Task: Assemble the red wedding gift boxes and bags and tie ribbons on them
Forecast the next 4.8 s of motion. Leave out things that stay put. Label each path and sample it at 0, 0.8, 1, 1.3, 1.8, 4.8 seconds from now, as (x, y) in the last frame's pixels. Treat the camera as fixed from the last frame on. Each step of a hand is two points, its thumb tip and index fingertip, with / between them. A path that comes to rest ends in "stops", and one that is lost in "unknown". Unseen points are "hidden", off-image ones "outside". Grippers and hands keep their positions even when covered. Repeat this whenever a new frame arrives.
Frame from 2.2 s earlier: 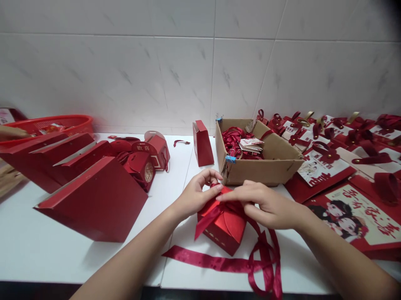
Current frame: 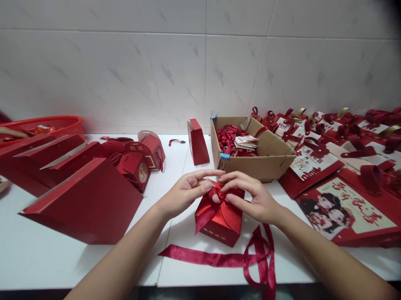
left hand: (215, 184)/(224, 174) (215, 180)/(213, 169) (216, 180)/(213, 169) (215, 178)/(211, 168) (211, 176)/(212, 165) (209, 171)/(208, 169)
right hand: (228, 196)/(222, 194) (218, 202)/(220, 206) (219, 203)/(222, 207) (220, 203)/(226, 209) (234, 180)/(226, 181) unknown

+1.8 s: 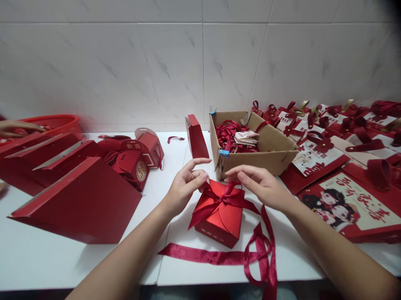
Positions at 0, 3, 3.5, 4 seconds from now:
left hand: (209, 174)/(210, 162) (208, 168)/(207, 166) (208, 198)/(205, 178) unknown

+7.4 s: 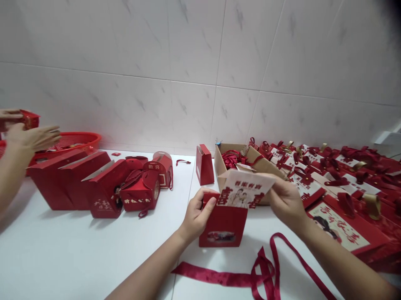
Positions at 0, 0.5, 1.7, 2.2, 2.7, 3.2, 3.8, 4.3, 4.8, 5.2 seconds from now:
white card with wedding couple print: (244, 190) (228, 210) (226, 215) (227, 211) (227, 211) (225, 212) (225, 211) (225, 213) (226, 213) (228, 212)
gold strap handle: hidden hidden hidden hidden hidden hidden hidden hidden (259, 177) (250, 194)
left hand: (216, 198)/(217, 199) (212, 196)/(216, 183) (211, 199)/(218, 191) (217, 200)/(219, 193) (217, 199)/(215, 184) (218, 199)/(214, 204) (217, 201)/(213, 204) (218, 200)/(213, 206) (217, 201)/(214, 203) (216, 204)/(225, 201)
right hand: (262, 182)/(253, 175) (249, 199)/(239, 199) (236, 204)/(233, 198) (235, 204)/(232, 197) (236, 203)/(233, 196) (254, 170)/(248, 170) (232, 171)/(233, 171) (239, 156)/(241, 158) (265, 168)/(264, 168) (262, 178)/(256, 176)

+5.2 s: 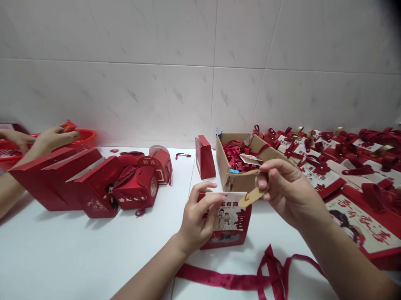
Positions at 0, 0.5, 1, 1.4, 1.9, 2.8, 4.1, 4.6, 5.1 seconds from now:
gold strap handle: (254, 193) (273, 254) outside outside outside outside hidden hidden (266, 213)
left hand: (215, 203)/(225, 200) (249, 270)/(253, 295) outside outside unknown
right hand: (270, 172)/(263, 170) (300, 236)/(287, 227) outside/(321, 286) outside outside outside (253, 214)/(249, 217) (250, 206)/(244, 207) (267, 205)/(267, 210)

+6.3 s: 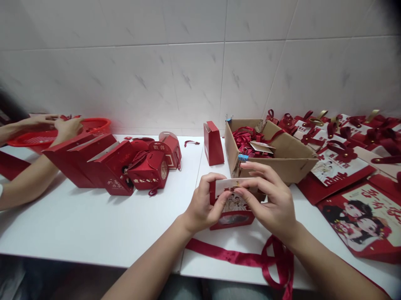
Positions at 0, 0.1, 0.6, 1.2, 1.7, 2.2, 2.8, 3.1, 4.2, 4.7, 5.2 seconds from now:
red gift bag with clear window: (232, 207) (232, 207) (233, 209) (235, 211) (224, 198) (223, 187) (220, 186) (217, 189) stops
white card with wedding couple print: (232, 196) (232, 196) (233, 200) (235, 202) (227, 202) (222, 190) (224, 189) (228, 192) stops
gold strap handle: hidden hidden hidden (250, 193) (251, 191) (252, 188) (252, 186) (270, 169) (253, 205) stops
left hand: (227, 195)/(224, 179) (227, 197)/(225, 182) (228, 200)/(227, 186) (228, 205)/(230, 194) (244, 224)/(229, 217) (224, 196)/(215, 201) (226, 197)/(218, 203) (230, 204)/(223, 212) (234, 208)/(230, 212) stops
right hand: (241, 187)/(240, 190) (240, 189)/(246, 190) (244, 193)/(243, 194) (243, 196)/(246, 191) (241, 218)/(244, 220) (245, 179)/(245, 184) (258, 180)/(263, 173) (266, 179)/(269, 164) (244, 198)/(234, 196) stops

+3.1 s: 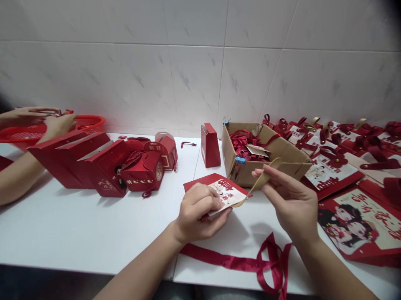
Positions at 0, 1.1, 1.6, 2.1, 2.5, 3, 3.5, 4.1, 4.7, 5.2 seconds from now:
gold strap handle: (266, 172) (250, 209) (250, 209) (250, 209) (249, 216) (248, 219) (246, 221) stops
left hand: (226, 208)/(219, 215) (230, 212)/(226, 216) (230, 211)/(226, 214) (230, 212)/(226, 213) (229, 211)/(226, 210) (231, 212)/(232, 207) (228, 213)/(232, 209) (226, 212)/(229, 202) (229, 215)/(228, 204) (228, 211)/(232, 208)
right hand: (262, 183)/(266, 168) (241, 202)/(231, 199) (242, 202)/(231, 202) (241, 202)/(230, 202) (242, 208)/(231, 215) (238, 214)/(234, 208) (233, 218)/(230, 205) (231, 218)/(227, 208) (232, 220)/(231, 208) (234, 215)/(237, 210)

